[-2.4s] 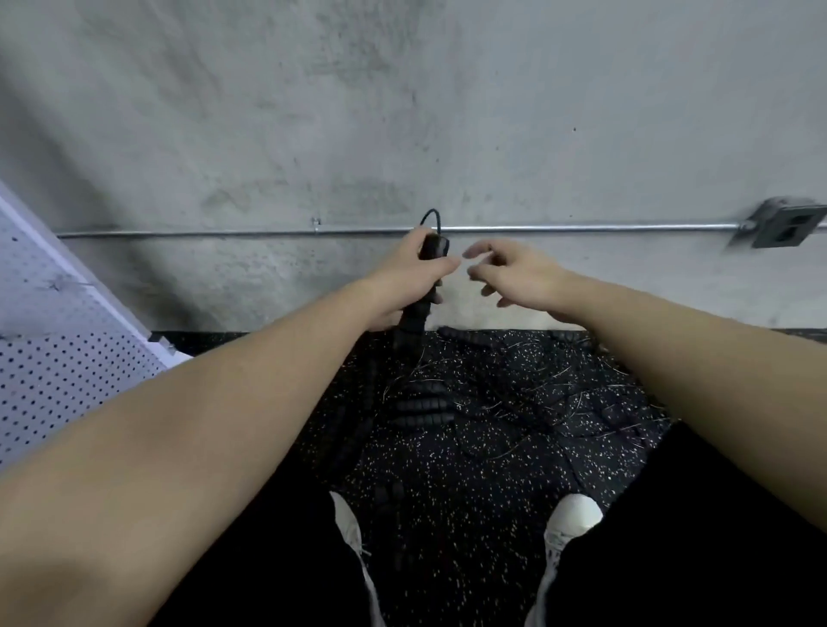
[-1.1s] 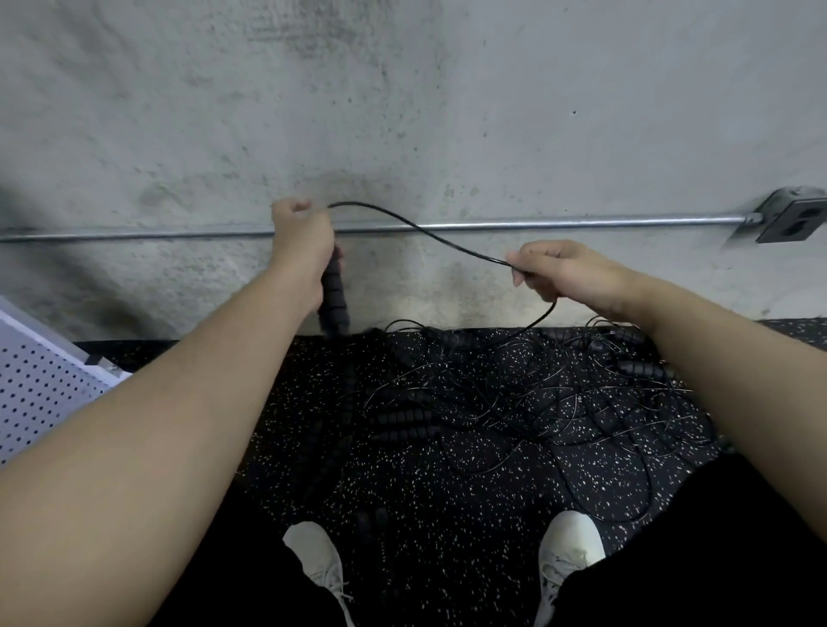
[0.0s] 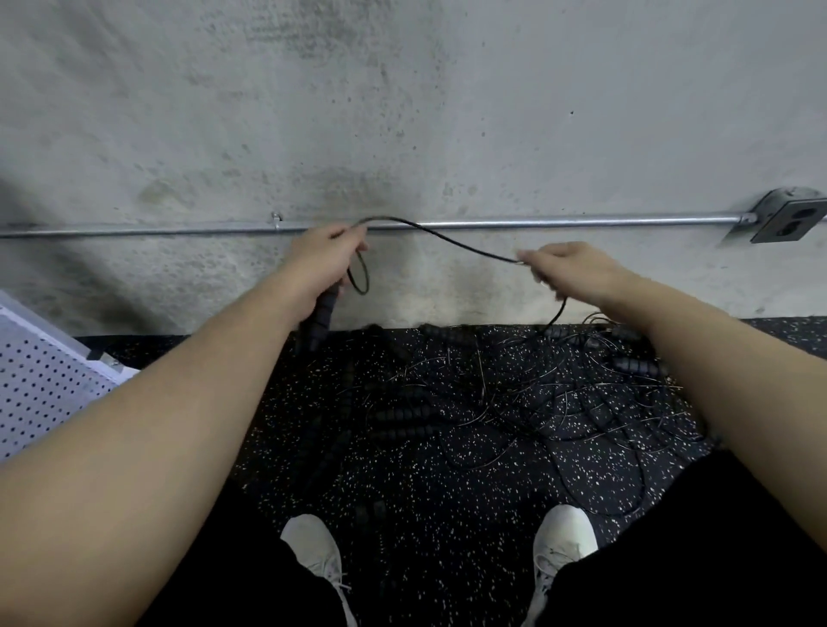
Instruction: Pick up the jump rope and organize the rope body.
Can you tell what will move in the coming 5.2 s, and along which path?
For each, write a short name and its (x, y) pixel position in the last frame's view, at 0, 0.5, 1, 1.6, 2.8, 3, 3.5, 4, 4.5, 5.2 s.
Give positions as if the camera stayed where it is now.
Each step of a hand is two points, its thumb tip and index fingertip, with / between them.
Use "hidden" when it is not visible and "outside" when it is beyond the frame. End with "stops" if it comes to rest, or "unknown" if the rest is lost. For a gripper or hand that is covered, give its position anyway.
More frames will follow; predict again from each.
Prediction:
black jump rope with foam handles: (323, 308) (438, 311) (318, 302) (441, 276) (439, 292) (442, 283) (360, 270) (456, 283) (369, 314) (502, 279)
left hand: (366, 225)/(366, 249) (474, 269)/(469, 287) (359, 203)/(361, 232) (474, 274)/(465, 286) (470, 298)/(459, 301) (469, 281)/(455, 300) (381, 260)/(373, 284) (491, 275)/(473, 304) (422, 226)/(413, 259) (534, 277)/(523, 296)
right hand: (516, 250)/(537, 284) (464, 237)/(482, 265) (514, 281)/(531, 342) (458, 245)/(495, 265) (474, 283)/(469, 298) (471, 281)/(485, 307) (501, 283)/(510, 288) (485, 290)/(489, 288) (534, 301)/(546, 331) (524, 267)/(535, 273)

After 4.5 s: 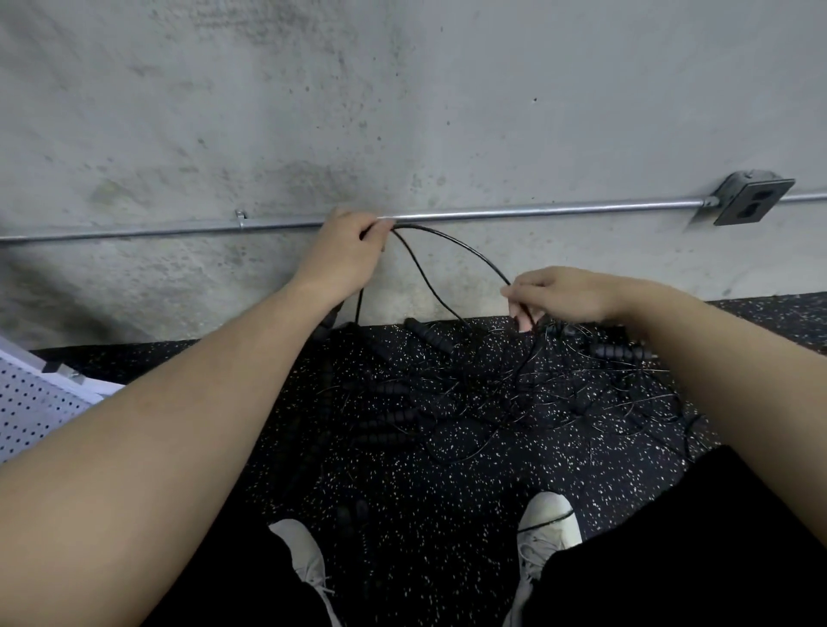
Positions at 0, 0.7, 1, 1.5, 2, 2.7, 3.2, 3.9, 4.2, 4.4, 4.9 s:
black jump rope with foam handles: (336, 310) (468, 268) (448, 234) (438, 248) (499, 253) (510, 268) (475, 309) (545, 327) (491, 365) (514, 335) (494, 362)
left hand: (386, 217)/(380, 251) (501, 265)/(490, 285) (476, 222)/(467, 249) (458, 248)/(460, 233) (521, 244)/(523, 265) (536, 260)/(537, 256) (521, 221)/(514, 249) (568, 335)/(579, 330) (581, 306)/(580, 325) (570, 259)/(575, 277) (560, 308)/(573, 304)
right hand: (503, 289)/(517, 319) (490, 255)/(502, 260) (505, 291)/(514, 305) (536, 270)/(523, 296) (541, 267)/(541, 295) (565, 272)/(561, 295) (574, 330)/(567, 340) (593, 261)/(578, 272) (615, 252)/(584, 267) (580, 335)/(555, 320) (576, 259)/(578, 286)

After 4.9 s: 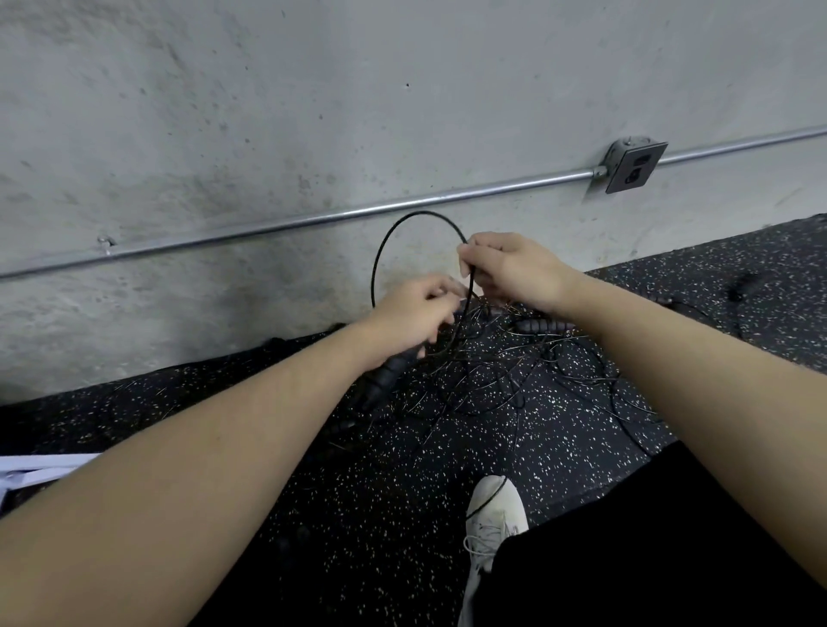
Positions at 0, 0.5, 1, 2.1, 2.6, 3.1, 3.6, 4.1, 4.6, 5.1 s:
black jump rope with foam handles: (394, 366) (416, 341) (404, 345) (420, 338) (425, 368) (435, 330) (406, 373) (427, 346) (412, 300) (372, 326)
left hand: (454, 299)/(467, 293) (456, 247)/(465, 272) (449, 251)/(457, 265) (464, 257)/(474, 256) (499, 295)/(496, 317) (478, 230)/(487, 252) (484, 309)/(483, 319) (480, 261)/(490, 276) (424, 204)/(433, 214) (403, 223)/(409, 242)
right hand: (459, 248)/(464, 275) (487, 271)/(479, 280) (458, 263)/(466, 295) (474, 256)/(486, 291) (522, 209)/(492, 235) (464, 296)/(472, 325) (485, 227)/(495, 256) (481, 315)/(465, 279) (427, 288)/(459, 294) (407, 246)/(417, 273)

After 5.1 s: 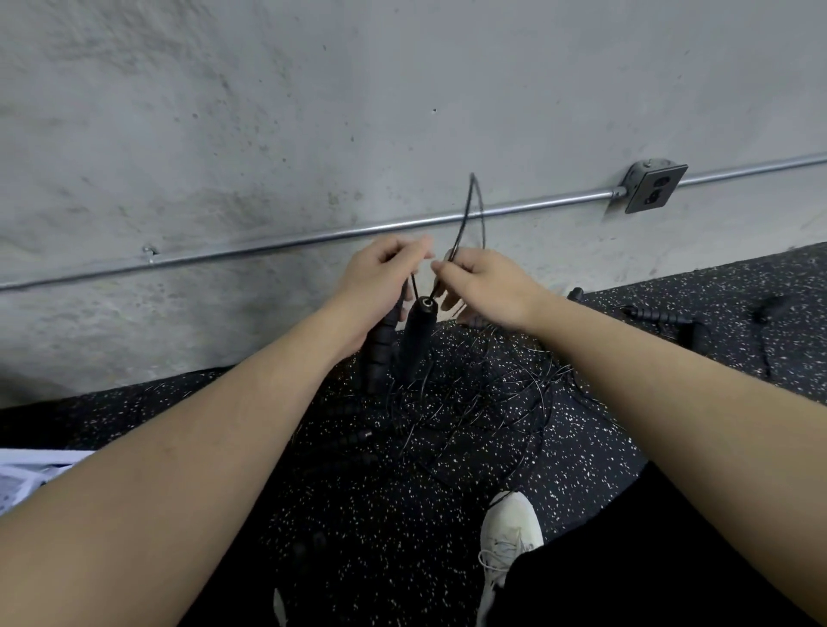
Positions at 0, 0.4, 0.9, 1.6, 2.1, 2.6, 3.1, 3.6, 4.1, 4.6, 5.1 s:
black jump rope with foam handles: (398, 336) (376, 341) (286, 335) (264, 300) (261, 312) (270, 317) (285, 301) (255, 256) (251, 261) (234, 253) (238, 237)
left hand: (431, 240)/(435, 257) (425, 309)/(397, 271) (309, 266)/(294, 254) (230, 278)/(260, 279) (264, 278)/(291, 294) (279, 298)/(312, 316) (267, 294)/(312, 311) (259, 245)/(262, 248) (286, 282)/(285, 277) (257, 263)/(271, 278) (241, 263)/(275, 257)
right hand: (433, 262)/(442, 287) (411, 237)/(419, 260) (274, 265)/(273, 305) (236, 308)/(237, 290) (263, 293)/(284, 323) (313, 240)/(320, 276) (329, 207)/(363, 237) (332, 233)/(325, 263) (269, 301)/(277, 319) (287, 304)/(312, 338) (320, 311)/(342, 337)

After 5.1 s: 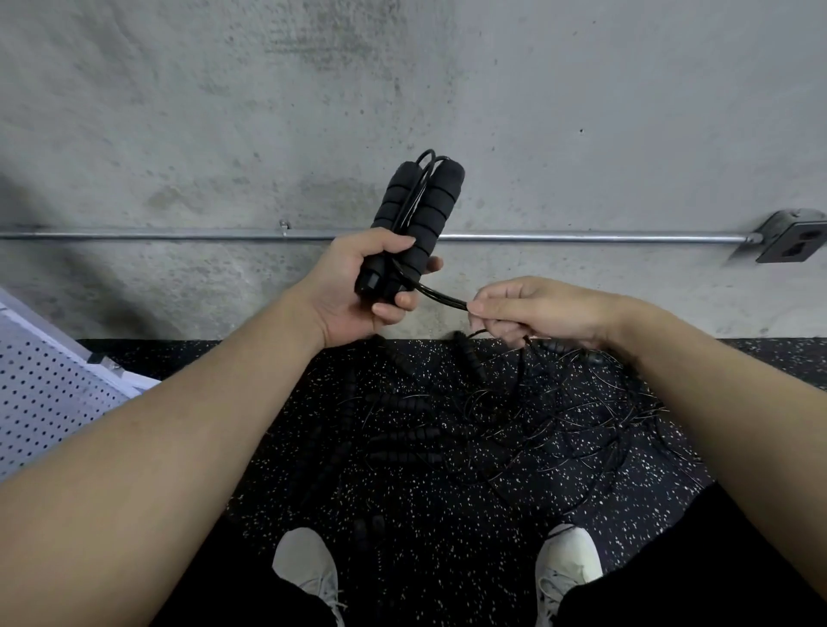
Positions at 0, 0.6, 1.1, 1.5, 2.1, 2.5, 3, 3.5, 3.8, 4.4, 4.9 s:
black jump rope with foam handles: (411, 228) (480, 330) (452, 361) (416, 278) (426, 293) (429, 311) (441, 308) (432, 257) (442, 244) (445, 236) (423, 215)
left hand: (413, 252)/(434, 251) (463, 374)/(476, 355) (438, 381)/(433, 351) (422, 310)/(398, 290) (418, 335)/(419, 311) (407, 342)/(405, 314) (429, 338)/(424, 320) (434, 309)/(435, 284) (448, 302)/(463, 280) (434, 229)/(441, 248) (402, 215)/(434, 236)
right hand: (470, 308)/(478, 336) (503, 308)/(524, 314) (440, 318)/(455, 320) (425, 281)/(434, 309) (450, 263)/(463, 297) (451, 281)/(452, 308) (449, 284)/(455, 318) (433, 275)/(450, 303) (435, 275)/(435, 294) (437, 252)/(450, 294) (445, 283)/(465, 320)

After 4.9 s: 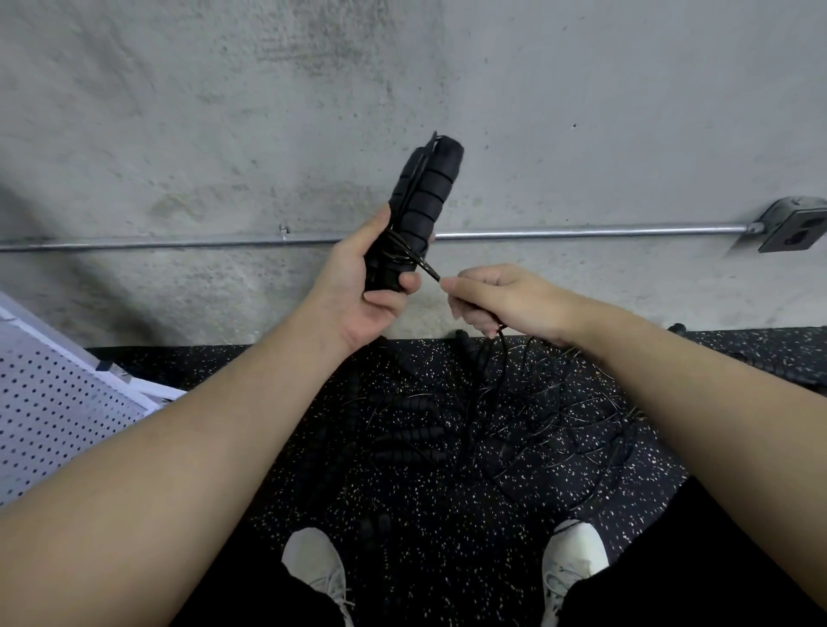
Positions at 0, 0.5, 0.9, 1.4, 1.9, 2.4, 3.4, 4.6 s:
black jump rope with foam handles: (415, 215) (477, 304) (478, 381) (461, 364) (438, 298) (448, 279) (394, 248) (427, 250)
left hand: (395, 215)/(427, 236) (458, 288)/(469, 313) (480, 362)/(474, 354) (467, 350)/(448, 344) (459, 312)/(458, 307) (474, 299)/(470, 301) (392, 240)/(414, 261) (415, 243)/(430, 263)
right hand: (439, 281)/(460, 317) (491, 314)/(494, 322) (470, 343)/(464, 341) (442, 319)/(453, 315) (439, 302)/(467, 328) (474, 317)/(481, 294) (520, 326)/(526, 317) (458, 279)/(459, 303)

